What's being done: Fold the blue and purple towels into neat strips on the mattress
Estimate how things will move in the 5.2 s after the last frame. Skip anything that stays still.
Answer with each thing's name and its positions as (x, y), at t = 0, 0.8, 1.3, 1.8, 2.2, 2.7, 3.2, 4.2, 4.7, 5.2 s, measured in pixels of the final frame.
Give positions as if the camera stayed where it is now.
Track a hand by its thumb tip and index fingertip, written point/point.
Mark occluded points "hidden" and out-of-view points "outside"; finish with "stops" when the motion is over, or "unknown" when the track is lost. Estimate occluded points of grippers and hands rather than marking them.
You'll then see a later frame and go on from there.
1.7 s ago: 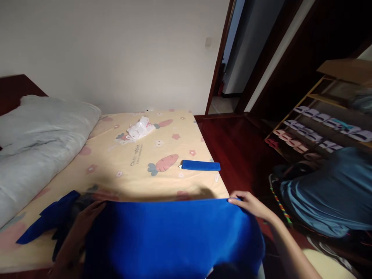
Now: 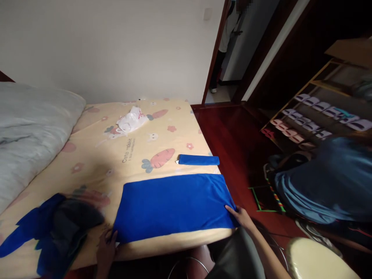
blue towel: (174, 205) (174, 211) (175, 209) (156, 215) (147, 221) (148, 218) (147, 215) (172, 211) (161, 173) (177, 212)
left hand: (114, 232)/(112, 229) (215, 230)/(215, 222) (242, 230)/(243, 228) (150, 235)/(150, 230) unknown
right hand: (227, 207)/(229, 213) (228, 185)/(226, 187) (223, 175)/(219, 175) (159, 178)/(154, 180) (124, 191)/(123, 193) (142, 186)/(141, 182) (169, 181)/(171, 180) (212, 186)/(208, 183) (212, 164)/(208, 160) (208, 236)/(204, 235)

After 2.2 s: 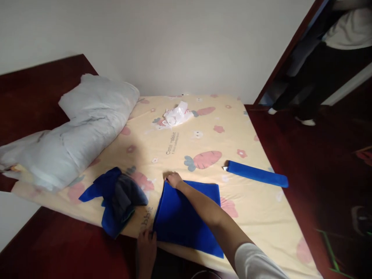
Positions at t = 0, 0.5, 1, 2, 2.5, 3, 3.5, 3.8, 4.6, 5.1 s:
blue towel: (186, 217) (187, 215) (187, 211) (254, 235) (245, 182) (226, 224) (224, 216) (222, 215) (224, 217) (223, 214)
right hand: (167, 180)/(165, 181) (184, 181)/(183, 176) (214, 184)/(215, 183) (340, 228)/(316, 216) (353, 195)/(324, 184) (273, 275)/(263, 269) (270, 259)/(262, 253) (261, 242)/(255, 238) (266, 263)/(257, 249) (265, 253)/(255, 240)

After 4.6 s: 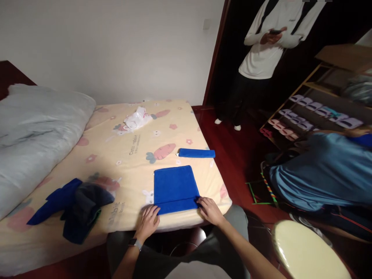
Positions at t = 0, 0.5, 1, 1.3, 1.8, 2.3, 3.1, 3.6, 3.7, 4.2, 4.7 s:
blue towel: (176, 189) (176, 188) (175, 184) (175, 184) (175, 182) (176, 188) (176, 186) (174, 180) (175, 180) (176, 180) (180, 180)
left hand: (157, 215)/(160, 207) (155, 210)/(157, 204) (155, 196)/(156, 195) (155, 200)/(156, 195) (154, 199)/(157, 193) (156, 195)/(156, 193) (155, 196)/(157, 191) (155, 180)/(156, 180) (156, 180)/(157, 177) (162, 181)/(163, 178) (177, 191)/(177, 189)
right hand: (202, 207)/(197, 202) (202, 202)/(197, 197) (198, 188)/(197, 187) (200, 191)/(198, 187) (197, 192)/(193, 187) (198, 190)/(196, 189) (198, 191)/(195, 186) (194, 176)/(196, 176) (195, 175)/(197, 175) (190, 174)/(192, 178) (182, 175)/(182, 169)

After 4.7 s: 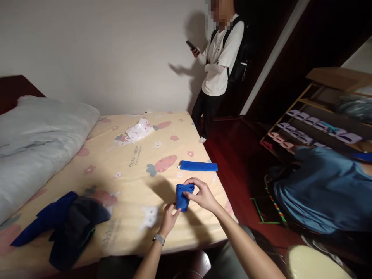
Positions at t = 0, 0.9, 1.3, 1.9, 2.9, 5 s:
blue towel: (183, 197) (185, 198) (183, 202) (182, 201) (190, 182) (200, 174)
left hand: (179, 208)/(178, 206) (180, 218)/(174, 204) (183, 216)/(176, 199) (176, 217)/(171, 201) (175, 188)/(174, 184) (100, 196)/(101, 198)
right hand: (186, 192)/(185, 185) (187, 203)/(188, 182) (187, 204)/(186, 187) (184, 204)/(183, 195) (210, 171)/(209, 170) (228, 215)/(225, 217)

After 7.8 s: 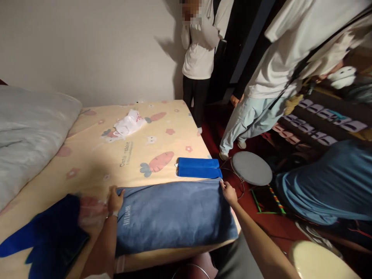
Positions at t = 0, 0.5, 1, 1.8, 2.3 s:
gray-purple towel: (173, 215) (173, 216) (171, 220) (171, 220) (167, 222)
left hand: (124, 187)/(118, 186) (105, 237)/(104, 240) (134, 220)/(132, 211) (188, 238)/(192, 224) (244, 245)/(241, 233)
right hand: (221, 180)/(221, 183) (235, 216)/(235, 220) (217, 199)/(215, 192) (230, 211)/(232, 205) (228, 199)/(228, 200)

